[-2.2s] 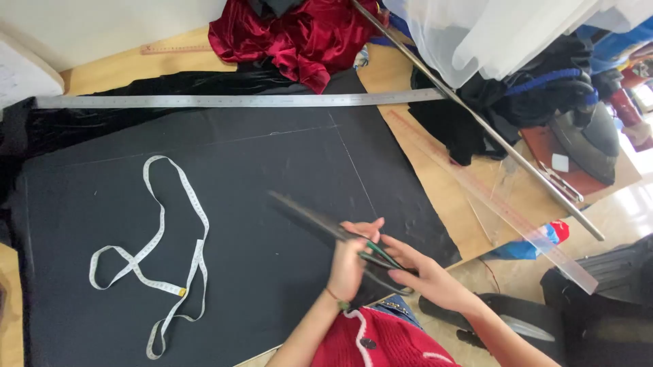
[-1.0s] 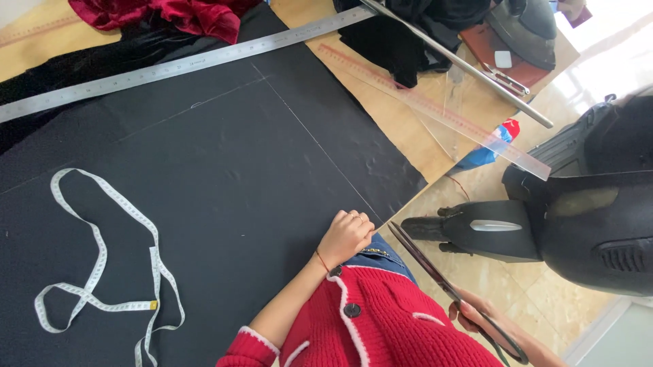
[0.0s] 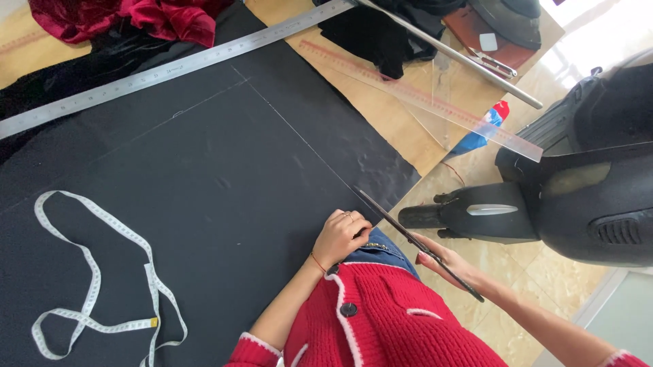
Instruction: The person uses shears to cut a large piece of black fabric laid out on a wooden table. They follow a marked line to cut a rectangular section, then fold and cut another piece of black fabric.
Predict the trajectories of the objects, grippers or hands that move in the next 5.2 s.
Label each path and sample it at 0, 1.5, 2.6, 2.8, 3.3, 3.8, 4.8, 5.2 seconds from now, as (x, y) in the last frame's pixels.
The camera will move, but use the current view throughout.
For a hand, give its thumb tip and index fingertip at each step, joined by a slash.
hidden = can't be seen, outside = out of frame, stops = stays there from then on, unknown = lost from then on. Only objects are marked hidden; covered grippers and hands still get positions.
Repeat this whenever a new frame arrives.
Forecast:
large green-handled shears: (418, 245) (373, 204) (332, 162) (330, 161) (308, 139) (293, 126) (317, 73) (298, 48)
large chalk-marked black fabric: (184, 224) (178, 226) (169, 224) (165, 222) (166, 223) (167, 221) (174, 234) (174, 234)
left hand: (368, 229)/(369, 228) (366, 231)/(367, 230) (362, 229)/(363, 228) (361, 231)/(362, 229) (361, 232)/(362, 228) (358, 232)/(359, 233) (284, 132)/(257, 108) (285, 125)/(258, 102)
right hand: (417, 252)/(409, 234) (366, 204)/(366, 209) (319, 158)/(325, 164) (318, 157)/(325, 167) (295, 137)/(305, 147) (276, 120)/(289, 134) (314, 72)/(327, 92) (300, 42)/(321, 55)

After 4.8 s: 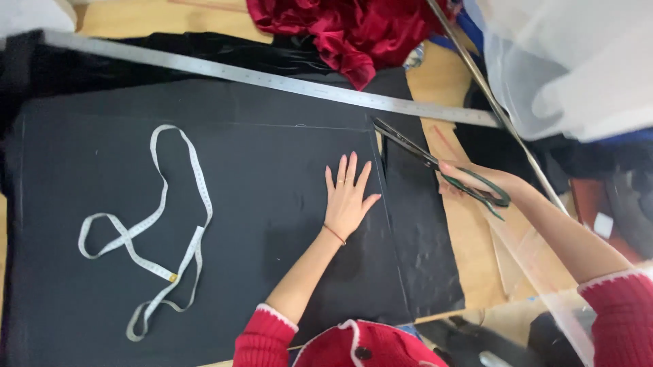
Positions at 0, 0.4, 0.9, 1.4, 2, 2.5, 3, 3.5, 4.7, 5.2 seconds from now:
large green-handled shears: (437, 164) (432, 133) (425, 114) (422, 116) (401, 114) (381, 113) (369, 114) (341, 115) (280, 113) (247, 114)
left hand: (378, 193)/(370, 162) (382, 187)/(373, 156) (382, 186)/(373, 154) (382, 184)/(372, 152) (381, 184)/(372, 152) (382, 184)/(374, 153) (382, 187)/(375, 154) (383, 189)/(374, 156) (380, 192)/(373, 163) (231, 203)/(223, 186)
right hand: (436, 163)/(434, 182) (437, 131)/(447, 150) (439, 123)/(419, 120) (433, 127)/(417, 118) (410, 118)/(398, 114) (381, 117)/(376, 123) (368, 118)/(372, 129) (339, 120)/(347, 128) (273, 119)/(291, 127) (246, 120)/(265, 128)

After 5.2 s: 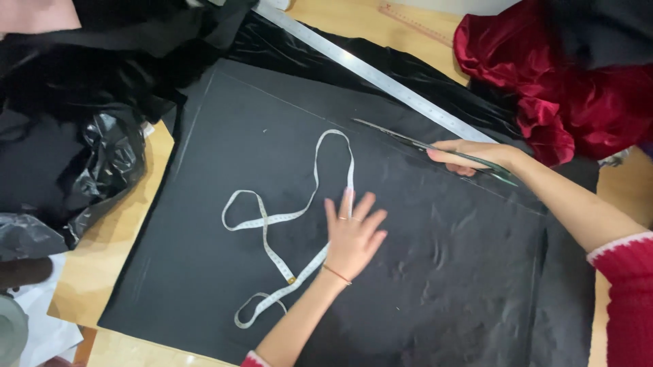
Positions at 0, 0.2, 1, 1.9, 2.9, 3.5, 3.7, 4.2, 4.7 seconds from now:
large green-handled shears: (428, 148) (427, 146) (371, 124) (319, 102) (299, 91) (292, 95) (288, 89) (254, 74) (259, 81)
white measuring tape: (294, 226) (294, 227) (302, 218) (310, 223) (315, 224) (337, 231) stops
crumpled black velvet fabric: (158, 61) (158, 61) (158, 61) (158, 61) (158, 61) (158, 61) (158, 61) (144, 63) (136, 63)
left hand: (385, 231)/(385, 212) (356, 214)/(346, 186) (363, 211)/(359, 187) (360, 211)/(359, 190) (360, 207)/(359, 182) (251, 121)/(248, 117) (215, 89)/(212, 70) (206, 86)/(206, 58) (204, 87)/(202, 59)
right hand: (429, 155)/(437, 166) (422, 153)/(435, 166) (365, 130)/(380, 145) (314, 105)/(327, 121) (287, 94)/(304, 107) (280, 104)/(297, 109) (275, 99)/(291, 102) (239, 79)/(258, 91) (237, 83)/(263, 87)

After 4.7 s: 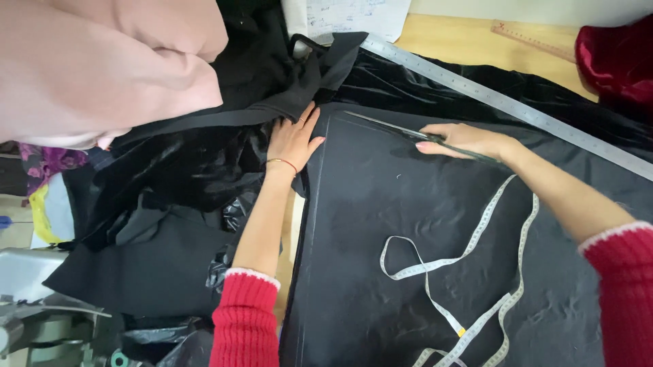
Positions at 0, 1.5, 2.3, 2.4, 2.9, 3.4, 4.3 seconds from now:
large green-handled shears: (426, 137) outside (459, 140) (458, 118) (457, 147) (451, 178) (448, 177)
crumpled black velvet fabric: (255, 127) (289, 143) (290, 126) (289, 127) (287, 128) (277, 133) (286, 131)
left hand: (321, 139)/(318, 110) (353, 191)/(339, 179) (349, 139)/(340, 115) (351, 139)/(332, 113) (323, 116)/(328, 87) (317, 126)/(312, 111) (320, 126)/(323, 105)
right hand: (412, 145)/(415, 139) (637, 273)/outside (441, 160)/(464, 120) (442, 140)/(467, 103) (442, 169)/(467, 143) (438, 204)/(460, 177) (435, 202)/(457, 176)

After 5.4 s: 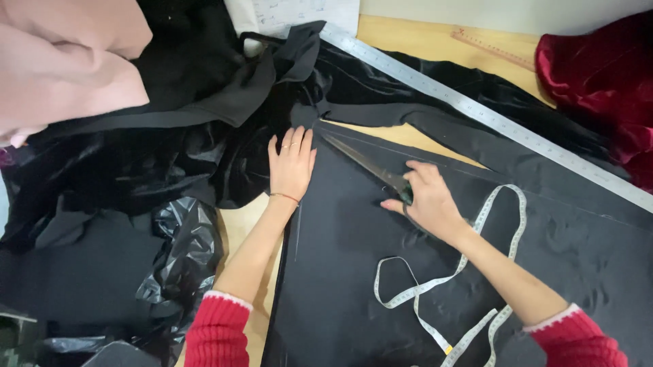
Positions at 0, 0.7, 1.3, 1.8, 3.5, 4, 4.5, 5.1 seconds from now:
large green-handled shears: (396, 186) (372, 126) (378, 148) (406, 213) hidden hidden outside outside
large chalk-marked black fabric: (490, 291) (490, 291) (490, 291) (490, 291) (492, 300) (494, 306) (496, 312) (493, 315)
left hand: (315, 149)/(309, 131) (317, 149)/(313, 123) (321, 147)/(308, 115) (327, 163)/(309, 131) outside outside outside outside
right hand: (384, 206)/(406, 182) (350, 134)/(364, 119) (359, 158)/(374, 141) (409, 231)/(401, 209) unknown

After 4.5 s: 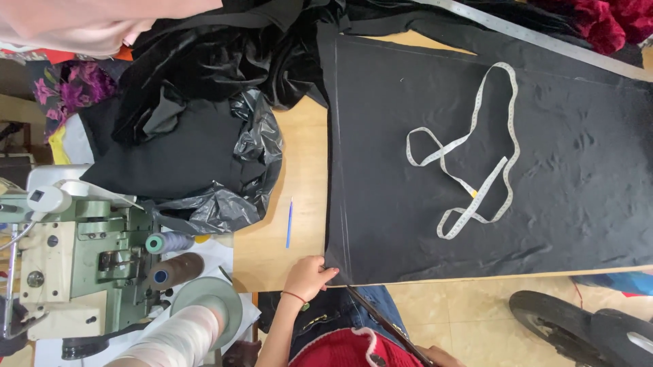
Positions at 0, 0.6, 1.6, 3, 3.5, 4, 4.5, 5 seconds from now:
large green-handled shears: (393, 329) (400, 354) (392, 340) (388, 344) (382, 341) (363, 343) (349, 340) (349, 340)
large chalk-marked black fabric: (505, 168) (501, 172) (498, 169) (499, 174) (501, 180) (499, 182) (499, 186) (497, 190)
right hand: (409, 366)/(402, 350) outside/(397, 347) (396, 355)/(383, 331) (389, 356)/(374, 345) (382, 353)/(373, 340) (362, 362)/(361, 331) (342, 352)/(340, 322) (343, 350)/(344, 319)

